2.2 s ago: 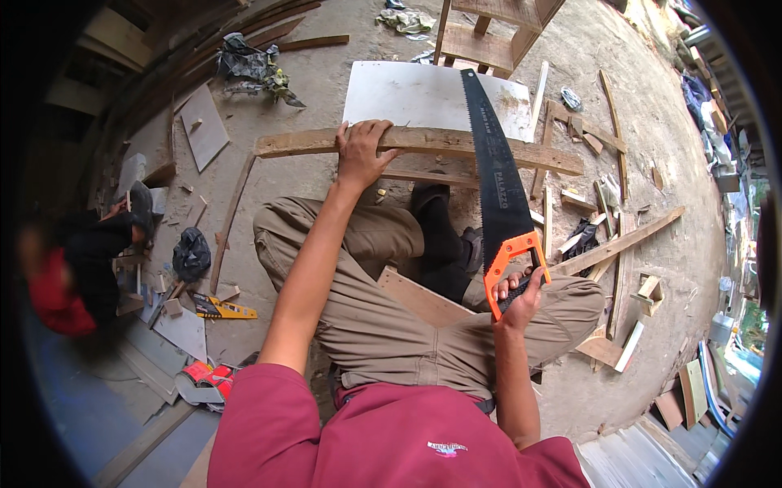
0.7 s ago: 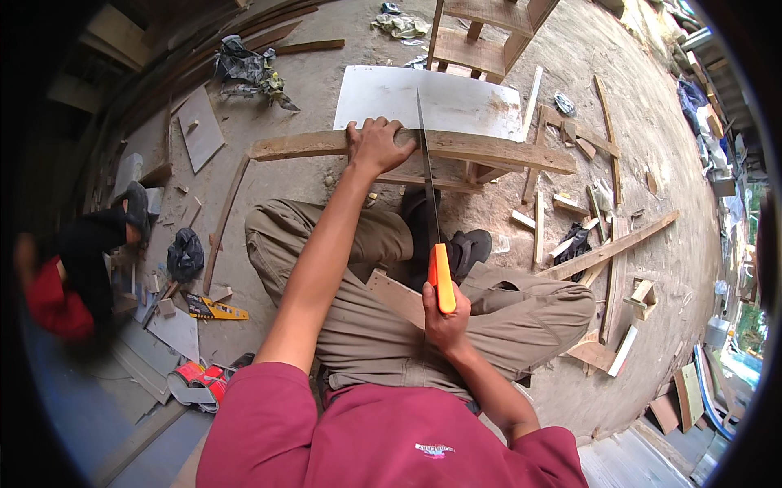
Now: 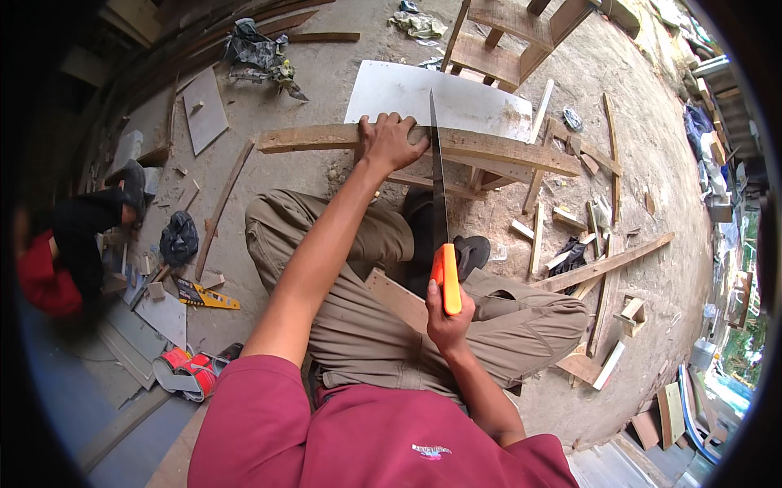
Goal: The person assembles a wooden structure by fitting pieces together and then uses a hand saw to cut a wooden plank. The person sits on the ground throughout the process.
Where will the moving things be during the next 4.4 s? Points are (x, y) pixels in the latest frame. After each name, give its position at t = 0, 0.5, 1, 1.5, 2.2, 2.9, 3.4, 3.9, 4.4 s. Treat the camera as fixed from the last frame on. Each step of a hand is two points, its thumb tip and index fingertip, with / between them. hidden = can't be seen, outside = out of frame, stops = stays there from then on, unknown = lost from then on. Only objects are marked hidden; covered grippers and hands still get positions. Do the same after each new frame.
hand saw with orange handle: (441, 220) (465, 224) (477, 222) (466, 220) stops
left hand: (425, 141)/(410, 125) (422, 145)/(410, 117) (421, 151)/(413, 122) (417, 150)/(411, 123) (420, 148)/(411, 107) (408, 131)/(408, 118) (404, 129)/(405, 118) (401, 125)/(404, 117) (409, 130)/(409, 118)
right hand: (429, 283)/(433, 295) (458, 297)/(455, 309) (466, 283)/(464, 299) (448, 282)/(444, 295) stops

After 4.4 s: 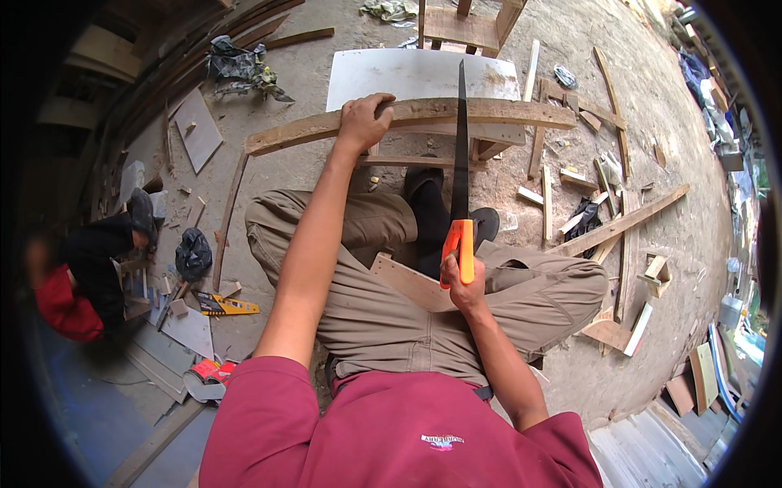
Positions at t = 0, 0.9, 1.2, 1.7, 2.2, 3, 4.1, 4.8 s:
hand saw with orange handle: (461, 190) (420, 132) (433, 176) (438, 152) (425, 131) (438, 190) (579, 178) (589, 181)
long wooden beam: (412, 112) (408, 114) (406, 114) (410, 113) (407, 114) (407, 112) (426, 125) (451, 106)
left hand: (390, 111)/(390, 99) (414, 129)/(389, 104) (413, 131)/(389, 106) (414, 130)/(387, 103) (405, 128)/(388, 105) (413, 125)/(389, 102) (412, 134)/(394, 110) (514, 121)/(508, 89)
right hand: (446, 257)/(446, 269) (420, 189)/(428, 207) (433, 243)/(438, 258) (439, 217)/(442, 236) (425, 190)/(429, 207) (439, 257)/(445, 268) (543, 210)/(530, 221) (557, 211)/(543, 223)

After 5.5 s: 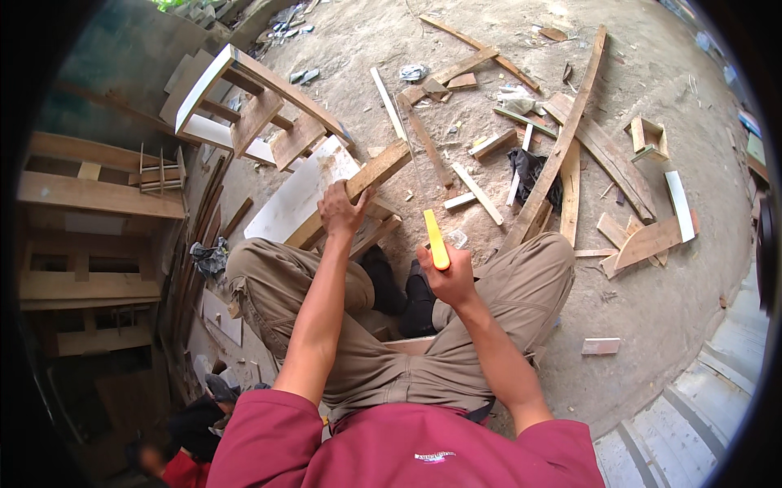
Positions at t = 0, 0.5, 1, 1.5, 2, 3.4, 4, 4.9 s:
hand saw with orange handle: (424, 193) (398, 220) (406, 215) (435, 194) (502, 191) (457, 186) (440, 189) (451, 183)
long wooden beam: (328, 213) (330, 221) (330, 228) (330, 232) (335, 196) (344, 184) (356, 198) (357, 202)
left hand: (371, 189)/(345, 182) (382, 192)/(355, 187) (388, 197)/(365, 187) (385, 202)/(370, 187) (386, 177)/(366, 161) (247, 197)/(265, 170) (259, 196)/(287, 175) (263, 197)/(282, 179)
right hand: (419, 247)/(431, 261) (404, 271)/(419, 278) (410, 268)/(423, 274) (454, 249)/(452, 264) (497, 207)/(490, 214) (454, 220)/(457, 228) (442, 234)/(448, 240) (450, 228)/(453, 241)

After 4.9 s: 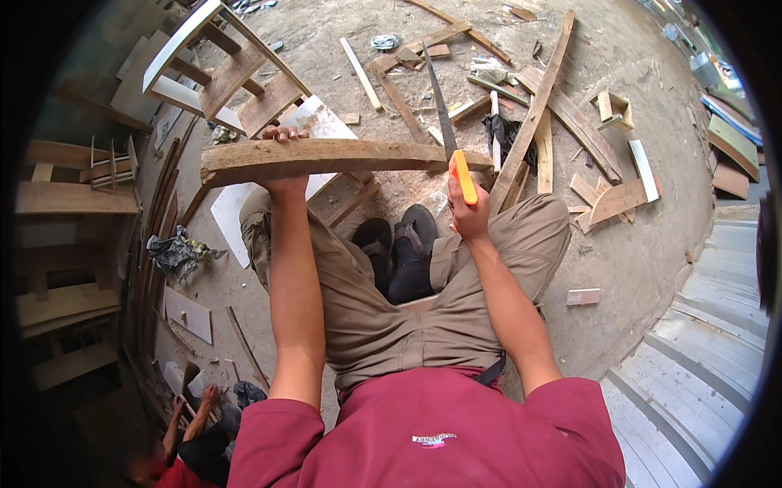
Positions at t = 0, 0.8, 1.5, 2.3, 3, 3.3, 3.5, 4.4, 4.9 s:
hand saw with orange handle: (450, 137) (451, 139) (450, 140) (344, 208) (337, 192) (315, 190) (304, 187) (317, 179) (298, 176)
long wooden beam: (354, 155) (353, 145) (325, 156) (277, 183) (299, 187) stops
left hand: (247, 153)/(271, 131) (234, 165)/(256, 131) (234, 170)/(240, 172) (263, 221)/(232, 220) (320, 188)/(291, 182) (312, 188)/(293, 176) stops
right hand: (451, 181)/(452, 195) (449, 177)/(450, 192) (451, 181)/(451, 188) (370, 258)/(377, 261) (362, 245)/(378, 251) (341, 234)/(356, 238) (331, 227)/(346, 232) (348, 225)/(359, 234) (326, 217)/(339, 223)

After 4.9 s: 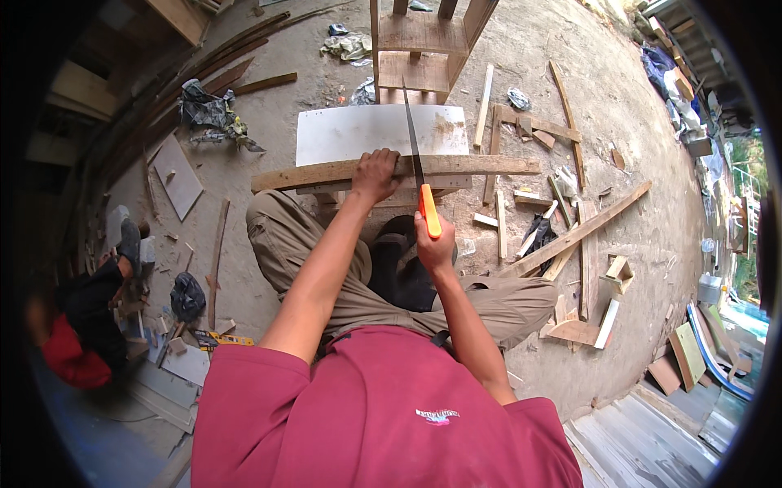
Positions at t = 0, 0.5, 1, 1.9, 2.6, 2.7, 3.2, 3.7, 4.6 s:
hand saw with orange handle: (419, 168) (435, 226) (422, 180) (425, 189) (537, 219) (525, 223) (512, 239) stops
long wooden beam: (397, 166) (395, 165) (399, 165) (397, 166) (407, 152) (410, 152) (433, 148) (482, 138) (568, 92)
left hand: (401, 179)/(396, 158) (403, 178)/(395, 156) (403, 177)/(397, 157) (402, 179)/(397, 156) (414, 166)/(398, 142) (415, 165)/(398, 141) (422, 160)/(410, 133) (458, 150)/(462, 141) (433, 58)/(428, 64)
right hand: (417, 217)/(421, 228) (435, 280)/(434, 290) (422, 228)/(426, 239) (425, 244)/(429, 254) (501, 234)/(501, 245) (492, 227)/(498, 240) (477, 206)/(495, 203) (540, 136)/(546, 126) (523, 102)/(544, 107)

